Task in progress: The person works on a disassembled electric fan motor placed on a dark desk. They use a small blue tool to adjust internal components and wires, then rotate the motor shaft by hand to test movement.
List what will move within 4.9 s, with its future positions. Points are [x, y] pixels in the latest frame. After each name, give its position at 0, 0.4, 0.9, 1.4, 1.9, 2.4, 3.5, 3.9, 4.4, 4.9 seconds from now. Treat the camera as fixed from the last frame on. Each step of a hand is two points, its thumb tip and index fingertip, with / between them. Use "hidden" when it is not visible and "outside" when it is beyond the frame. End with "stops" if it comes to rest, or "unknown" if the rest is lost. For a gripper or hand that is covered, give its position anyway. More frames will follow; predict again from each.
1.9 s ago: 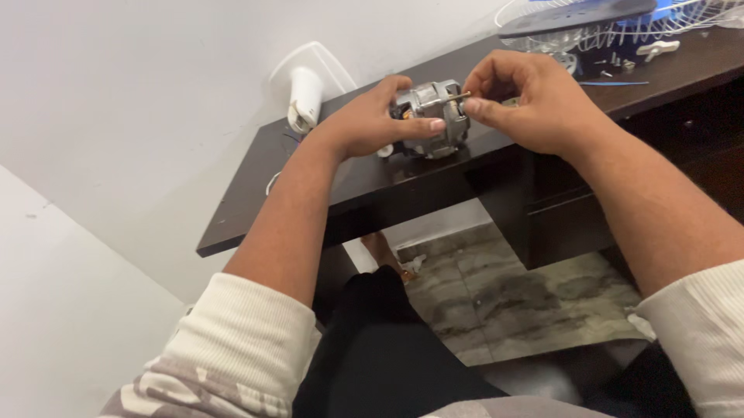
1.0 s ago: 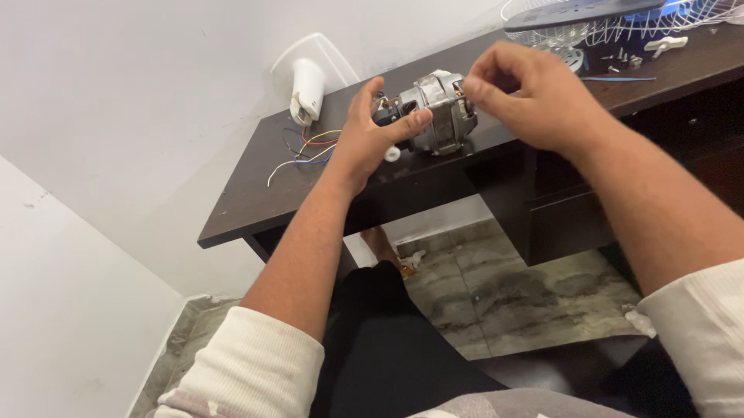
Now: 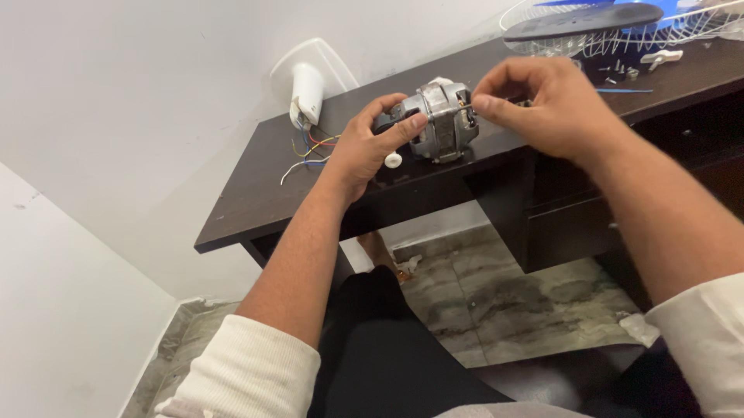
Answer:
right hand: [478, 106]/[484, 104] [469, 99]/[475, 103] [462, 98]/[472, 106] [469, 96]/[481, 112] [473, 97]/[481, 106] [469, 105]/[477, 104] [470, 107]/[478, 107] [474, 108]/[482, 105] [467, 106]/[475, 108] [471, 97]/[480, 107]

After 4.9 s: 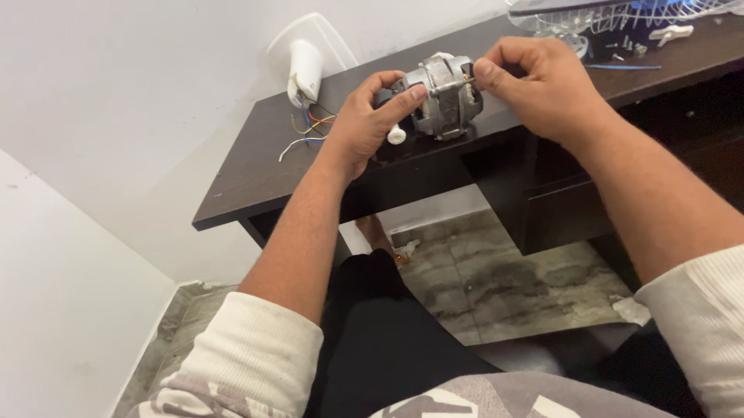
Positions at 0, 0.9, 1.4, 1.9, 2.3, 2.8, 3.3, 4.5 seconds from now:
right hand: [475, 71]/[484, 82] [474, 72]/[485, 77] [473, 84]/[479, 84] [476, 68]/[486, 85] [468, 64]/[478, 79] [471, 85]/[477, 82] [471, 72]/[482, 83] [484, 66]/[475, 78]

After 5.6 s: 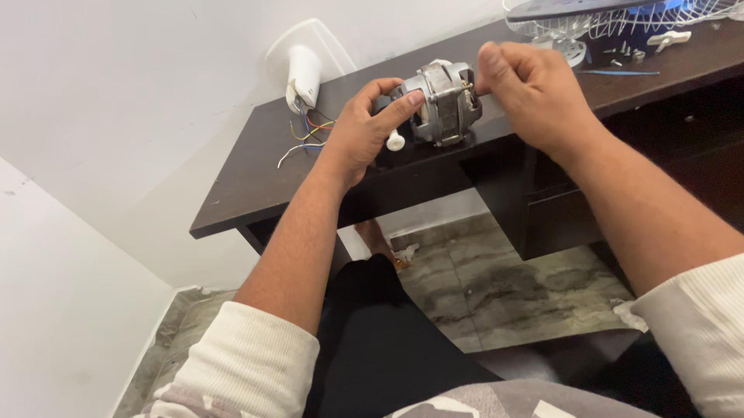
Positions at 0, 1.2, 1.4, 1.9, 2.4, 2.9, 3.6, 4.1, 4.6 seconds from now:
right hand: [483, 58]/[481, 87] [471, 67]/[480, 69] [474, 100]/[477, 89] [470, 98]/[476, 88] [470, 86]/[478, 87] [475, 94]/[474, 86] [473, 80]/[481, 87] [471, 71]/[481, 81] [465, 92]/[473, 88]

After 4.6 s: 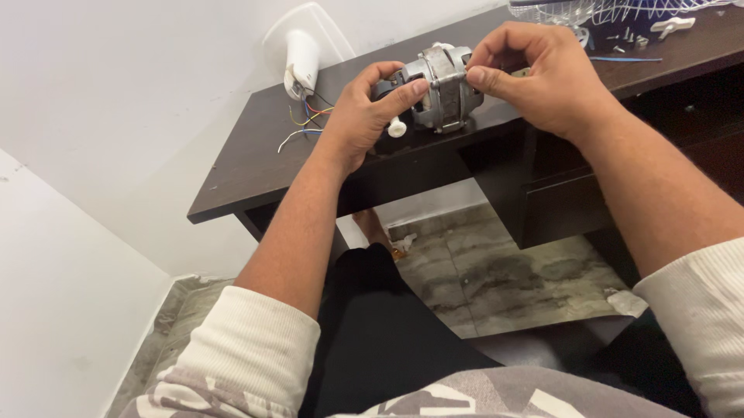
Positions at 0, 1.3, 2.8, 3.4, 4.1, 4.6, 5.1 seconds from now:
left hand: [420, 87]/[408, 73] [416, 78]/[407, 73] [417, 79]/[409, 73] [406, 79]/[387, 62] [419, 86]/[404, 57] [421, 94]/[407, 58] [423, 91]/[406, 53]
right hand: [469, 74]/[477, 70] [471, 72]/[477, 72] [471, 59]/[487, 62] outside/[577, 11] [467, 59]/[474, 45] [468, 39]/[486, 12] [463, 49]/outside

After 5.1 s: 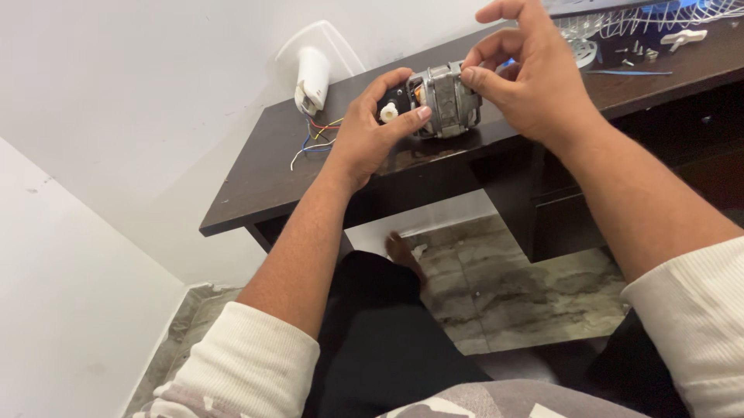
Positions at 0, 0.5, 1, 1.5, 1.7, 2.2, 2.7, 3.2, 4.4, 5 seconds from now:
silver electric fan motor: [443, 101] [446, 99] [446, 98] [427, 115] [444, 112] [436, 115] [428, 115] [426, 115] [426, 109] [425, 109]
thin blue tool: [632, 73] [632, 73] [632, 73] [632, 73] [629, 79] [623, 86] [619, 102] [445, 108] [440, 104] [446, 105]
left hand: [428, 112]/[412, 75] [441, 116]/[411, 70] [448, 119]/[408, 68] [389, 49]/[407, 82] [411, 17]/[416, 62] [445, 57]/[415, 83] [427, 60]/[420, 96] [425, 57]/[425, 86] [420, 53]/[417, 99] [419, 53]/[417, 95]
right hand: [466, 72]/[482, 18] [469, 73]/[472, 68] [469, 71]/[478, 73] [465, 79]/[464, 81] [594, 38]/[586, 41] [638, 109]/[644, 90] [652, 111]/[645, 96] [473, 90]/[474, 83] [474, 96]/[470, 89] [487, 98]/[465, 89]

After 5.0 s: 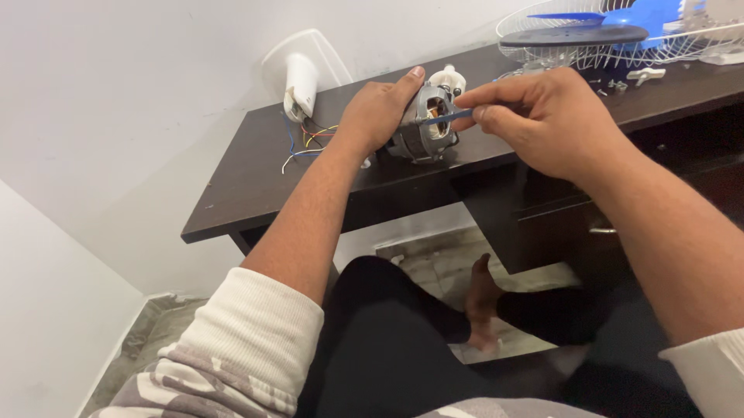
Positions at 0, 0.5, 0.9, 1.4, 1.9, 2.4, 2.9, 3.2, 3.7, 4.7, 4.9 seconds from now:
thin blue tool: [456, 115] [461, 122] [461, 124] [460, 128] [465, 96] [461, 108] [456, 117] [462, 111] [451, 120] [456, 121] [449, 120]
right hand: [485, 114]/[464, 105] [482, 122]/[459, 114] [475, 128]/[458, 119] [479, 127]/[459, 121] [484, 93]/[466, 92] [479, 107]/[470, 107] [477, 115]/[468, 115] [482, 112]/[473, 110] [475, 109]/[457, 117] [467, 127]/[467, 122] [461, 120]/[462, 117]

